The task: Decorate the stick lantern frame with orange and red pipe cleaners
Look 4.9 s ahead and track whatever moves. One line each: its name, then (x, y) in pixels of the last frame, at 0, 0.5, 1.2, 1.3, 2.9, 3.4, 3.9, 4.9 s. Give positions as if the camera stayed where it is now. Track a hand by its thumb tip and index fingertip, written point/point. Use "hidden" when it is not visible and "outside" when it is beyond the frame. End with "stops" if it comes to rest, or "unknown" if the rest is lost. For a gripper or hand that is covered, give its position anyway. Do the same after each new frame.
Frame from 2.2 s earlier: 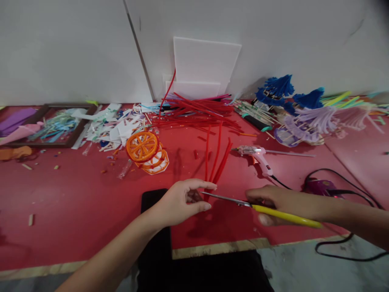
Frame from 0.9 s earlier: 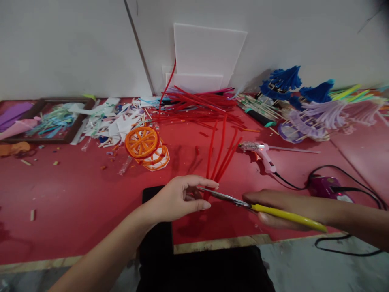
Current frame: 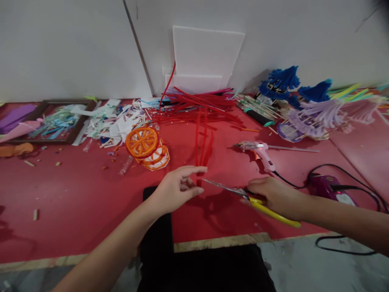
bunch of long red pipe cleaners: (203, 144) (196, 103) (180, 106) stops
orange stick lantern frame: (148, 148) (148, 148) (148, 148) (148, 148) (153, 145) (191, 153) (178, 152) (191, 155)
pink hot glue gun: (258, 152) (258, 152) (258, 152) (258, 152) (268, 133) (262, 152) (255, 176) (242, 185)
left hand: (203, 190)/(206, 170) (214, 173)/(204, 140) (205, 133)/(201, 122) (209, 136)/(206, 125) (167, 156)/(145, 145) (193, 164)/(196, 159) (198, 171)/(193, 157) (203, 176)/(192, 153)

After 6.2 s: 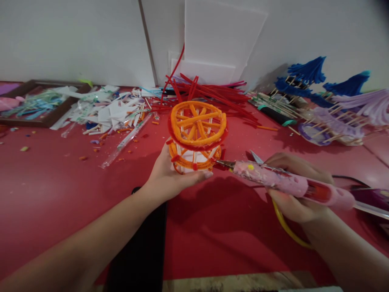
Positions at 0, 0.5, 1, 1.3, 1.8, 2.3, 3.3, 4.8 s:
orange stick lantern frame: (196, 137) (195, 137) (182, 132) (169, 129) (167, 130) (178, 132) hidden (204, 142)
pink hot glue gun: (287, 182) (287, 182) (280, 156) (278, 148) (285, 154) stops
short red pipe cleaner piece: hidden hidden (210, 150) (210, 150) (206, 146) (220, 149) (235, 168) (236, 171)
left hand: (213, 171)/(198, 147) (213, 170)/(197, 147) (206, 162)/(196, 144) (199, 152)/(191, 141) (193, 149)/(190, 138) (206, 164)/(197, 144) unknown

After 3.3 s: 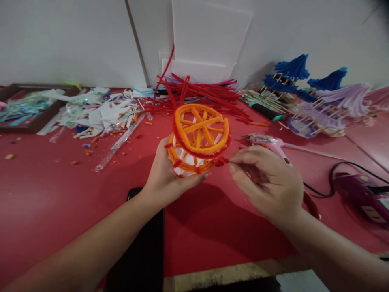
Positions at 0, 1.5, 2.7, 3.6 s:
orange stick lantern frame: hidden (197, 140) (202, 136) (206, 139)
short red pipe cleaner piece: (224, 161) (224, 163) (216, 181) (219, 175)
right hand: (230, 165)/(227, 165) (229, 170)/(222, 173) (221, 170)/(221, 171) (220, 192)/(217, 196)

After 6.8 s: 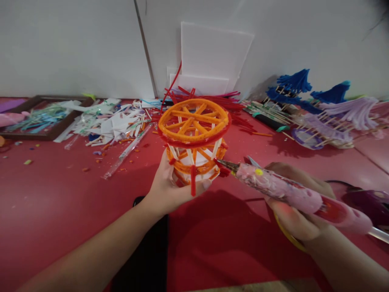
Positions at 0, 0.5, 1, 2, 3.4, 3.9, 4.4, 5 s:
orange stick lantern frame: (194, 140) (192, 139) (174, 134) (191, 137) (212, 146) stops
pink hot glue gun: hidden hidden (277, 146) (264, 155) stops
short red pipe cleaner piece: (193, 181) (192, 179) (175, 164) (190, 168) (207, 184) stops
short red pipe cleaner piece: hidden hidden hidden (224, 171) (233, 171) stops
left hand: (220, 186)/(198, 147) (218, 183)/(197, 141) (201, 166)/(182, 142) (207, 172)/(186, 151) (218, 188)/(195, 152) stops

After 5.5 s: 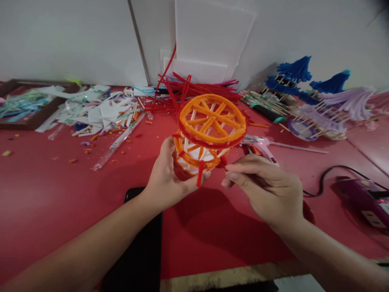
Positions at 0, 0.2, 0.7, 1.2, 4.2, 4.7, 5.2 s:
orange stick lantern frame: (207, 134) (208, 135) (210, 139) (215, 137) (187, 129) (183, 128) (175, 127)
pink hot glue gun: (260, 144) (260, 144) (260, 144) (260, 144) (267, 190) (268, 191) (275, 160)
short red pipe cleaner piece: (199, 173) (199, 173) (183, 171) (184, 157) (157, 154) (155, 153) (150, 150)
short red pipe cleaner piece: (224, 163) (224, 164) (219, 181) (214, 171) (184, 169) (182, 165) (175, 161)
right hand: (229, 173)/(224, 169) (232, 176)/(227, 171) (229, 167)/(227, 165) (230, 166)/(230, 168) (249, 183)/(248, 181) (250, 182)/(251, 182) (255, 167)/(254, 169)

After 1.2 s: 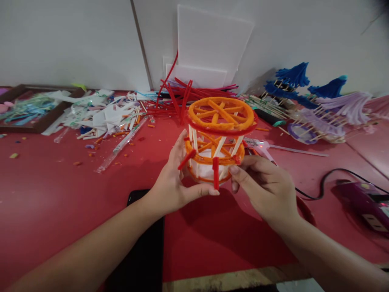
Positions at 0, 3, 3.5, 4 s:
orange stick lantern frame: (216, 140) (189, 133) (185, 131) (178, 130)
pink hot glue gun: (260, 148) (268, 192) (269, 193) (276, 163)
short red pipe cleaner piece: (187, 160) (161, 157) (158, 156) (154, 153)
short red pipe cleaner piece: (216, 174) (187, 171) (184, 168) (178, 164)
left hand: (217, 194)/(203, 144) (210, 167)/(188, 141) (210, 165)/(193, 146) (204, 159)/(198, 149)
right hand: (231, 169)/(231, 170) (250, 185)/(249, 183) (251, 185)/(252, 185) (255, 170)/(255, 171)

